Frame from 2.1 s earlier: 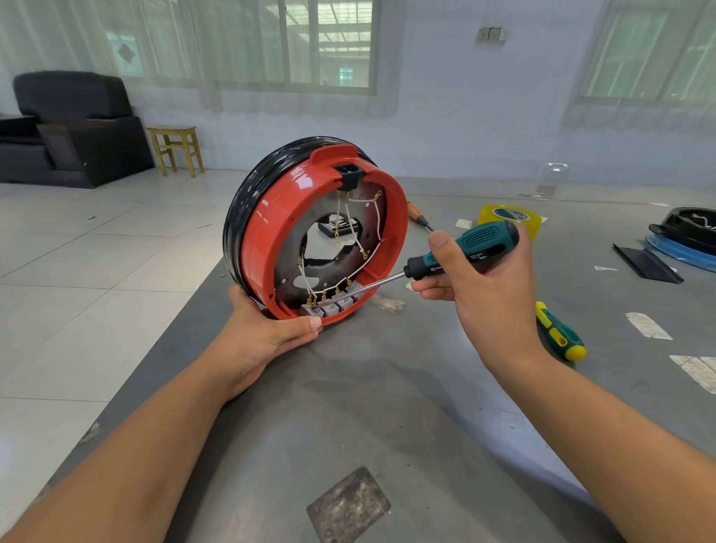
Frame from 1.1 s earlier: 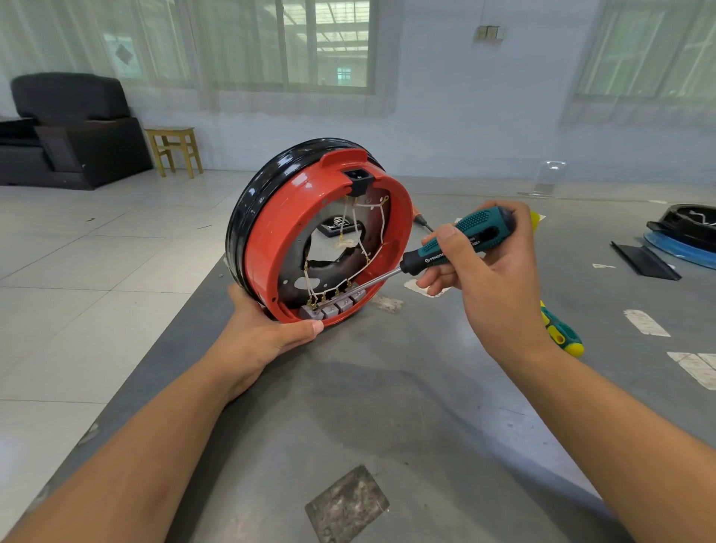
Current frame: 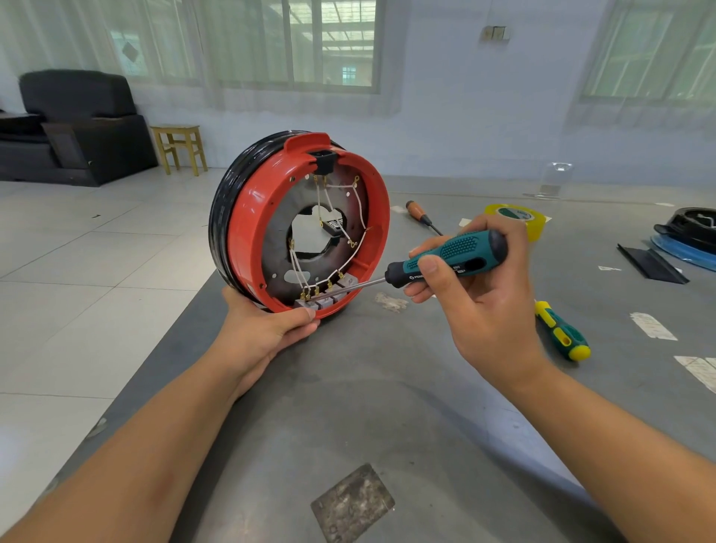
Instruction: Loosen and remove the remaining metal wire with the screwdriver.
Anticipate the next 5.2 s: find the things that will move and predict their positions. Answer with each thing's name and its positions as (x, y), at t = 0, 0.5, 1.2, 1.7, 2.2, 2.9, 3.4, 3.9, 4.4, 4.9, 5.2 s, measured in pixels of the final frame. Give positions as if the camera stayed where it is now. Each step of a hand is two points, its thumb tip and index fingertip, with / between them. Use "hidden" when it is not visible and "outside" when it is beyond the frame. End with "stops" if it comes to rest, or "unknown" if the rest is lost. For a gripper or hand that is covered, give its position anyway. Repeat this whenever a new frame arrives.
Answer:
teal and black screwdriver: (423, 268) (417, 268) (458, 290) (435, 332) (421, 336) (428, 337) stops
short white wire with brass terminal: (296, 266) (271, 301) (286, 329) (289, 330) (290, 329) (265, 326) (438, 254) (477, 252) (459, 248) (455, 245) (461, 245)
left hand: (316, 314)/(282, 280) (316, 309)/(283, 280) (312, 311)/(267, 285) (312, 308)/(273, 280) (311, 306)/(273, 282) (313, 306)/(296, 285) (310, 304)/(274, 280) (310, 304)/(277, 274) stops
right hand: (429, 250)/(467, 227) (422, 255)/(461, 230) (483, 268)/(493, 267) (446, 339)/(449, 317) (391, 330)/(389, 309) (299, 286)/(291, 292) (407, 246)/(403, 239) (484, 275)/(479, 278) (477, 255)/(477, 257) (449, 263)/(450, 262) (445, 262)/(455, 261)

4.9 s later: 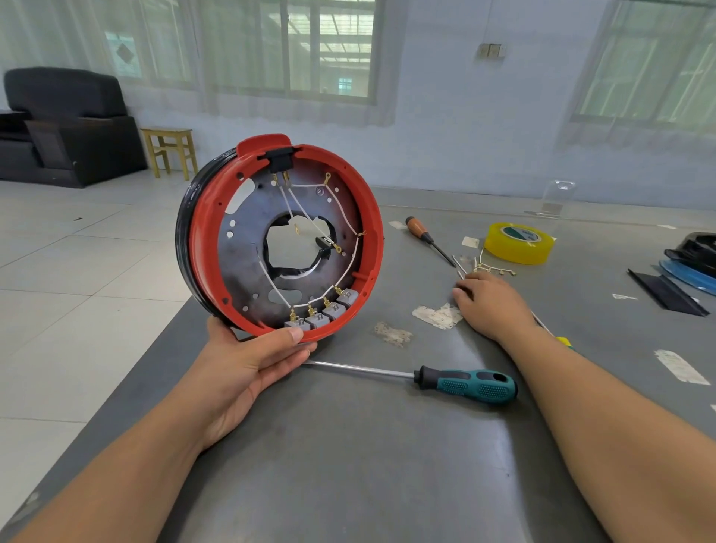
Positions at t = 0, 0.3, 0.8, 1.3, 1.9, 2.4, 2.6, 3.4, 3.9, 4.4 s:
red and black round appliance housing: (280, 241) (280, 239) (284, 240) (303, 242) (309, 235) (299, 241) (290, 244) (275, 244) stops
teal and black screwdriver: (437, 380) (437, 380) (437, 380) (437, 380) (437, 380) (437, 380) (437, 380) (438, 380) (431, 361) (441, 328)
left hand: (301, 339)/(265, 303) (300, 337)/(265, 300) (297, 329)/(263, 302) (285, 317)/(271, 306) (304, 315)/(281, 291) (310, 343)/(282, 302) (303, 345)/(285, 306) (292, 343)/(263, 306) stops
right hand: (455, 287)/(455, 286) (451, 286)/(460, 284) (444, 255)/(451, 246) (378, 277)/(368, 261) (379, 298)/(385, 270) (367, 307)/(378, 277) (358, 304)/(370, 275) (434, 388)/(420, 362) (431, 357)/(437, 319) (460, 307)/(471, 301)

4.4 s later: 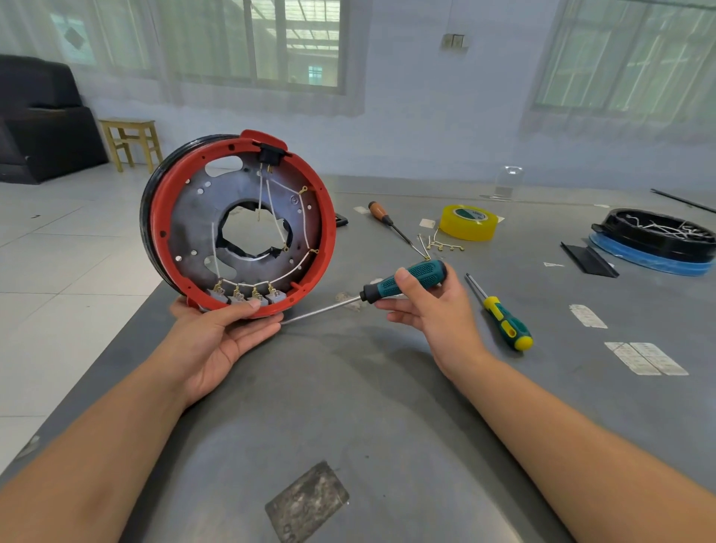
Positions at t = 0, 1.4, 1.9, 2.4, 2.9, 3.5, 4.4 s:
red and black round appliance housing: (238, 225) (272, 226) (282, 231) (286, 232) (289, 233) (261, 227) (257, 226)
teal and black screwdriver: (385, 289) (387, 251) (385, 251) (388, 251) (379, 248) (365, 268) (356, 269)
left hand: (260, 307)/(233, 284) (276, 310)/(221, 279) (280, 312)/(224, 273) (283, 311)/(226, 271) (282, 312)/(231, 272) (270, 310)/(224, 284) (269, 309)/(225, 288)
right hand: (398, 269)/(410, 266) (391, 224)/(424, 222) (386, 218)/(424, 215) (386, 221)/(424, 210) (378, 229)/(408, 212) (369, 262)/(401, 235) (362, 259)/(395, 233)

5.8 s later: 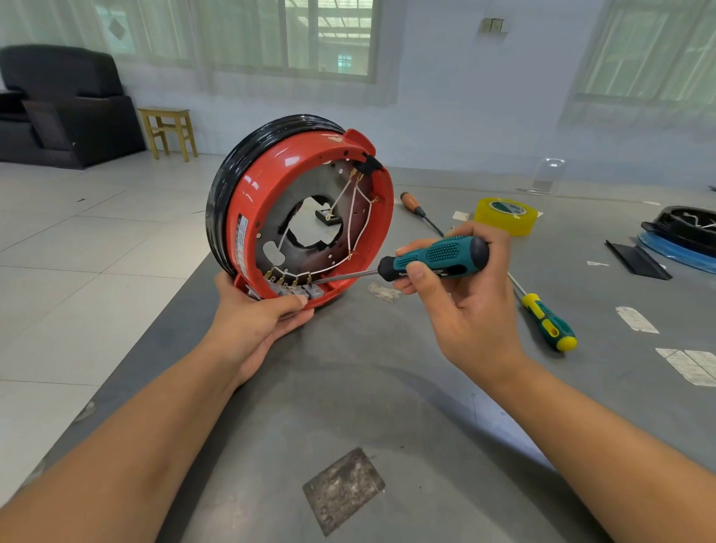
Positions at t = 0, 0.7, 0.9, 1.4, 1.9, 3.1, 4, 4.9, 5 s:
red and black round appliance housing: (300, 213) (280, 209) (285, 209) (302, 210) (319, 217) (293, 208) (299, 209) (267, 207) (270, 209)
teal and black screwdriver: (409, 263) (404, 264) (415, 252) (413, 254) (418, 251) (400, 255) (407, 254) (386, 275) (392, 270)
left hand: (307, 302)/(262, 267) (301, 296)/(267, 268) (304, 298)/(273, 268) (309, 306)/(273, 264) (314, 314)/(274, 267) (308, 300)/(279, 271) (312, 302)/(275, 268) (298, 290)/(293, 279) (299, 290)/(295, 278)
right hand: (412, 261)/(447, 233) (412, 261)/(448, 233) (425, 242)/(463, 221) (422, 244)/(457, 222) (427, 239)/(460, 219) (406, 246)/(449, 216) (412, 245)/(454, 219) (390, 278)/(429, 248) (399, 269)/(438, 242)

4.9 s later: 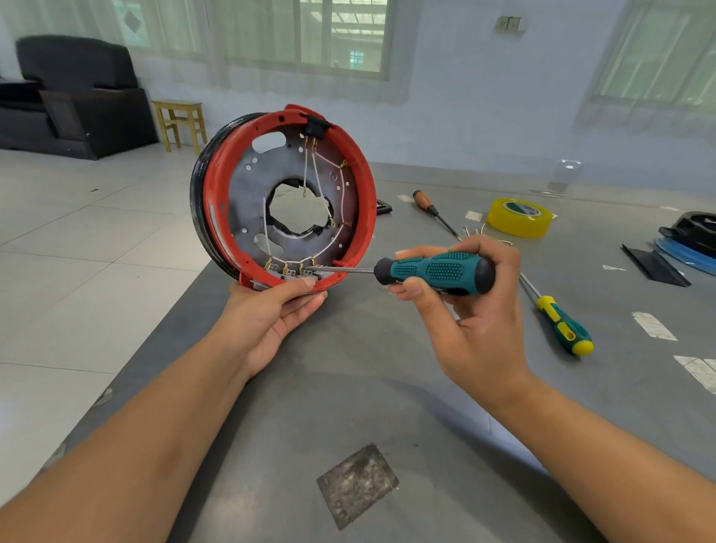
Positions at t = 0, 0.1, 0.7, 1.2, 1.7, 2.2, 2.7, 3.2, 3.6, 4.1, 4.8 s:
red and black round appliance housing: (284, 200) (288, 202) (309, 206) (296, 205) (304, 208) (317, 212) (318, 213) (325, 213) (312, 211) (282, 206) (279, 206)
teal and black screwdriver: (408, 271) (414, 266) (421, 265) (420, 266) (431, 258) (434, 256) (427, 253) (432, 245) (419, 257) (405, 277) (408, 277)
left hand: (313, 284)/(307, 273) (314, 284)/(310, 272) (298, 252)/(298, 263) (286, 262)/(284, 267) (291, 283)/(268, 265) (293, 285)/(257, 254) (294, 287)/(258, 255) (295, 286)/(260, 253) (290, 289)/(256, 258) (281, 290)/(253, 272) (280, 289)/(256, 272)
right hand: (412, 274)/(454, 245) (422, 265)/(463, 239) (430, 262)/(468, 243) (428, 263)/(464, 241) (441, 255)/(477, 233) (443, 242)/(481, 225) (431, 239)/(477, 222) (440, 225)/(478, 213) (423, 250)/(470, 224) (409, 280)/(452, 249) (416, 279)/(455, 257)

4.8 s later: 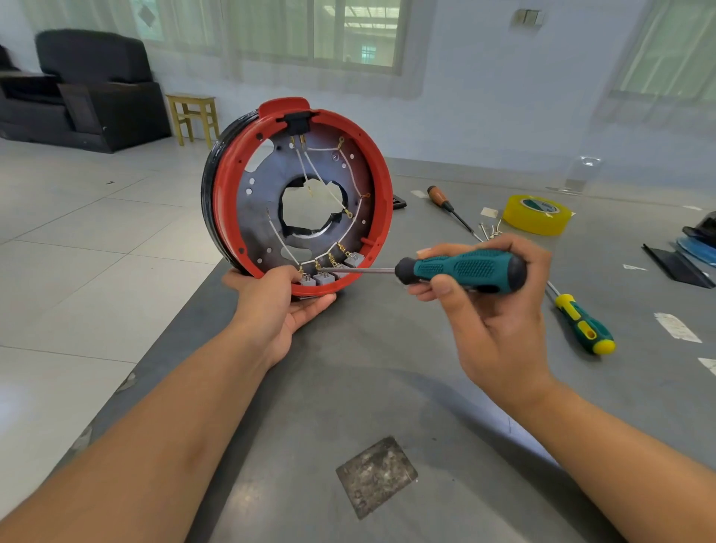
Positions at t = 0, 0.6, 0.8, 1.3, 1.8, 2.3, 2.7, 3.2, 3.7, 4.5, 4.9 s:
red and black round appliance housing: (298, 198) (315, 199) (326, 201) (342, 204) (339, 204) (307, 198) (299, 196) (300, 196) (301, 197) (305, 196) (307, 196)
teal and black screwdriver: (432, 270) (444, 259) (445, 258) (447, 248) (441, 247) (432, 272) (407, 292) (447, 261) (478, 261) (433, 328) (431, 324)
left hand: (297, 282)/(273, 264) (304, 284)/(280, 259) (309, 287)/(284, 254) (315, 286)/(289, 252) (313, 286)/(288, 250) (303, 288)/(286, 263) (300, 289)/(288, 271) (303, 287)/(284, 263) (303, 279)/(277, 260) (307, 263)/(292, 256) (310, 262)/(296, 256)
right hand: (441, 272)/(481, 251) (456, 254)/(491, 233) (459, 248)/(494, 229) (457, 230)/(497, 217) (447, 231)/(495, 208) (442, 272)/(483, 247) (415, 297)/(450, 266) (461, 263)/(496, 241) (508, 244)/(526, 243) (453, 333)/(448, 312) (429, 327)/(421, 310)

